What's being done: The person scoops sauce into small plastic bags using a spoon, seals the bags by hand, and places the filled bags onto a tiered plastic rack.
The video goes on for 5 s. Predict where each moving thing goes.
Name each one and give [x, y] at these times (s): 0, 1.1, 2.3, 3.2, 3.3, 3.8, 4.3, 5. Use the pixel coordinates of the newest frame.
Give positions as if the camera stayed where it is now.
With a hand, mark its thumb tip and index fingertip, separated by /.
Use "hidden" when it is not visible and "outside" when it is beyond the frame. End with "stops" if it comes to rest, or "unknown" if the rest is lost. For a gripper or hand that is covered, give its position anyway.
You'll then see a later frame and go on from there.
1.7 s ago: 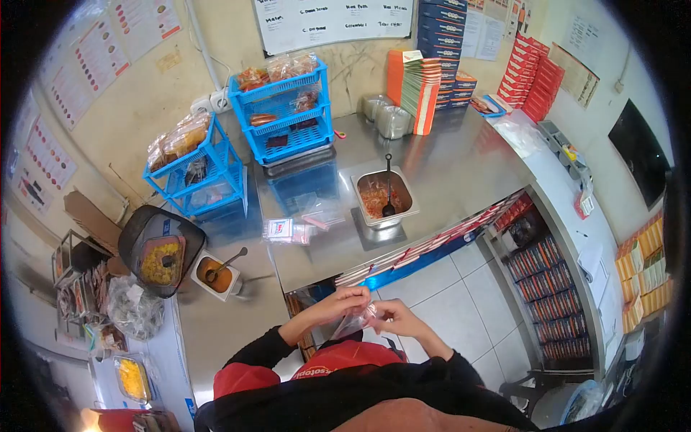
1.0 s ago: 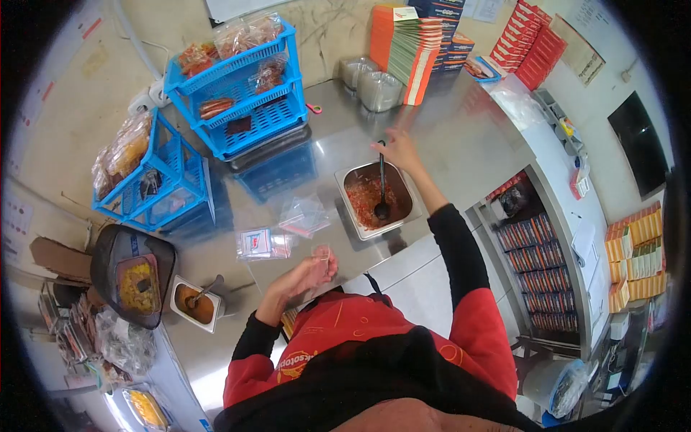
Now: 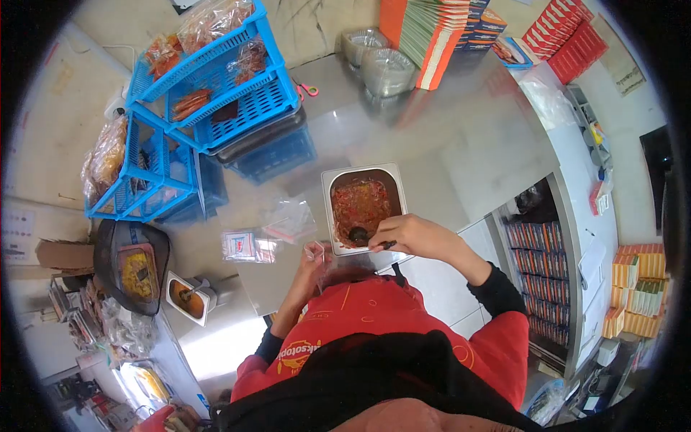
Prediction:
black long-handled spoon: [375, 241] [387, 245] [367, 222] [402, 232] [397, 235] [383, 236] [408, 233] [387, 237]
small clear zip bag: [317, 261] [305, 258] [318, 254] [326, 245] stops
left hand: [316, 255]/[319, 248] [310, 259]/[309, 250] [318, 254]/[323, 246] [329, 249]/[332, 231] [329, 250]/[332, 232] [328, 252]/[327, 233] [334, 249]/[332, 229] [335, 251]/[330, 231]
right hand: [384, 251]/[376, 243] [396, 260]/[392, 252] [376, 237]/[368, 229] [422, 229]/[408, 233] [409, 237]/[402, 237] [389, 248]/[384, 244] [428, 228]/[416, 232] [390, 244]/[387, 242]

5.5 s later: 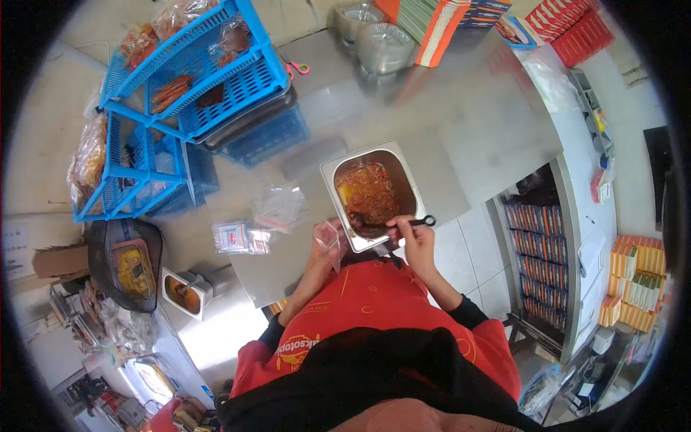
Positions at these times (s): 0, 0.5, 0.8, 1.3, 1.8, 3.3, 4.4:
black long-handled spoon: [392, 225] [414, 211] [422, 184] [414, 137] [414, 186] [436, 184] [400, 205]
small clear zip bag: [328, 240] [315, 236] [323, 220] [359, 193] [362, 178] [362, 175] [295, 226]
left hand: [333, 246]/[328, 220] [320, 243]/[317, 217] [339, 225]/[317, 200] [371, 205]/[353, 173] [382, 184]/[352, 157] [379, 180]/[350, 157] [311, 223]/[296, 210]
right hand: [399, 220]/[389, 226] [442, 205]/[428, 209] [457, 171]/[445, 179] [427, 118]/[420, 137] [406, 200]/[407, 200] [457, 212]/[447, 204] [421, 197]/[406, 202]

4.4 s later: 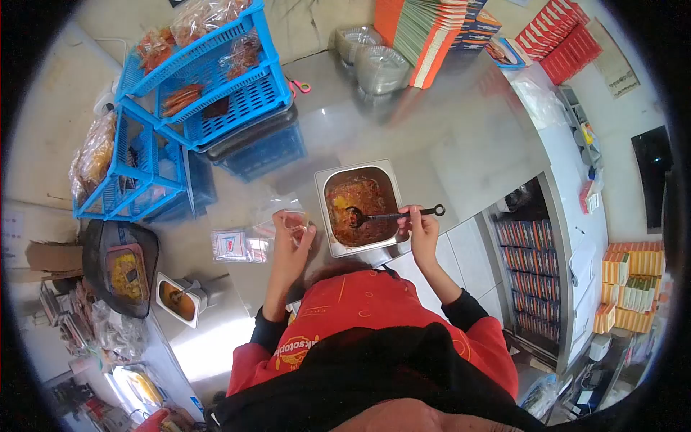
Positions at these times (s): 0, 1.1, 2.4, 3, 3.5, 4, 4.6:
black long-handled spoon: [394, 216] [396, 211] [349, 196] stops
small clear zip bag: [296, 230] [344, 190] [320, 255] [334, 282] [338, 263] stops
small clear zip bag: hidden hidden hidden hidden [263, 208] [259, 222] [261, 264]
left hand: [310, 228]/[297, 216] [358, 190]/[331, 169] [307, 246]/[312, 249] [322, 276]/[325, 276] [255, 214]/[256, 211] [245, 232]/[243, 236] [264, 274]/[260, 278]
right hand: [414, 206]/[400, 211] [394, 232]/[391, 225] [330, 255]/[331, 249] [350, 281]/[353, 280] [320, 278]/[325, 276] [262, 240]/[274, 222] [264, 277]/[268, 267]

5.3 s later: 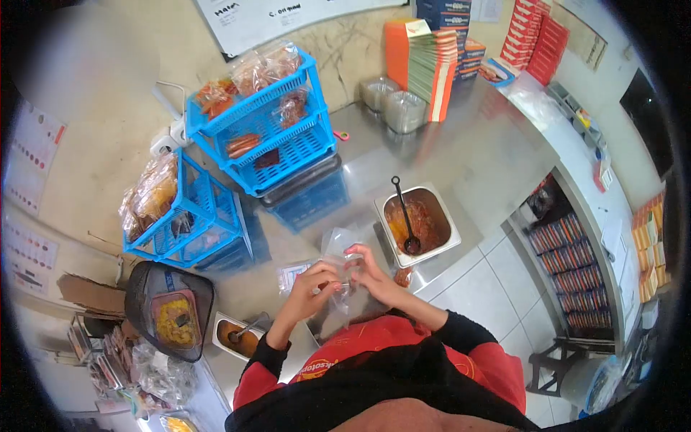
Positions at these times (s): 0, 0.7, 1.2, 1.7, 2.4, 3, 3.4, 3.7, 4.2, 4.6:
black long-handled spoon: [405, 215] [404, 216] [428, 229] [434, 251] [436, 259] [449, 247] [456, 232] [460, 206] [454, 179] [447, 190]
small clear zip bag: [343, 285] [350, 286] [376, 277] [391, 259] [395, 257] [391, 260] [385, 241] [398, 210] [419, 204] [416, 193]
left hand: [339, 287]/[338, 286] [363, 295]/[365, 285] [385, 280]/[381, 271] [398, 263]/[392, 256] [403, 260]/[399, 249] [398, 264]/[393, 249] [397, 249]/[381, 229] [406, 222]/[388, 200] [423, 218]/[410, 194] [427, 201]/[408, 182]
right hand: [352, 270]/[351, 253] [393, 217]/[396, 209] [428, 227]/[428, 226] [444, 238]/[436, 246] [447, 248]/[437, 255] [478, 237]/[464, 241] [481, 224]/[470, 228] [490, 194]/[478, 198] [469, 159]/[460, 173] [450, 186]/[448, 186]

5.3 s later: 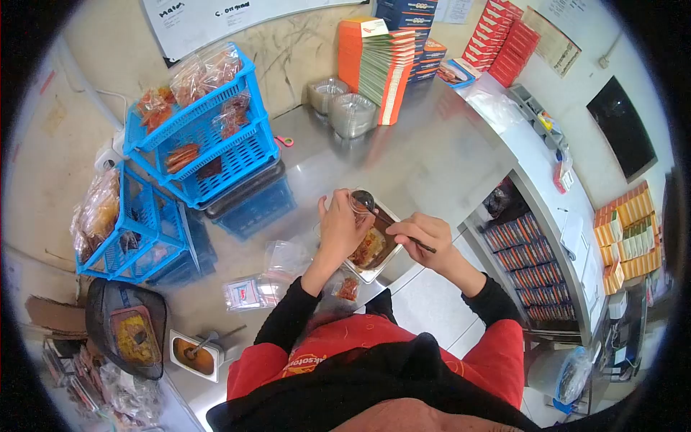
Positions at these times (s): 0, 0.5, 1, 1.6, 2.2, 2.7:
black long-handled spoon: [395, 225] [405, 220] [360, 218] stops
small clear zip bag: [358, 210] [359, 210] [351, 217] [354, 275] [341, 306] [341, 280]
left hand: [370, 215]/[349, 194] [371, 216]/[349, 198] [368, 221]/[342, 209] [342, 264]/[345, 267] [329, 300]/[330, 301] [295, 265]/[293, 263]
right hand: [396, 238]/[395, 231] [402, 237]/[402, 234] [387, 224]/[397, 210] [365, 264]/[365, 262] [353, 304]/[358, 303] [320, 304]/[319, 295]

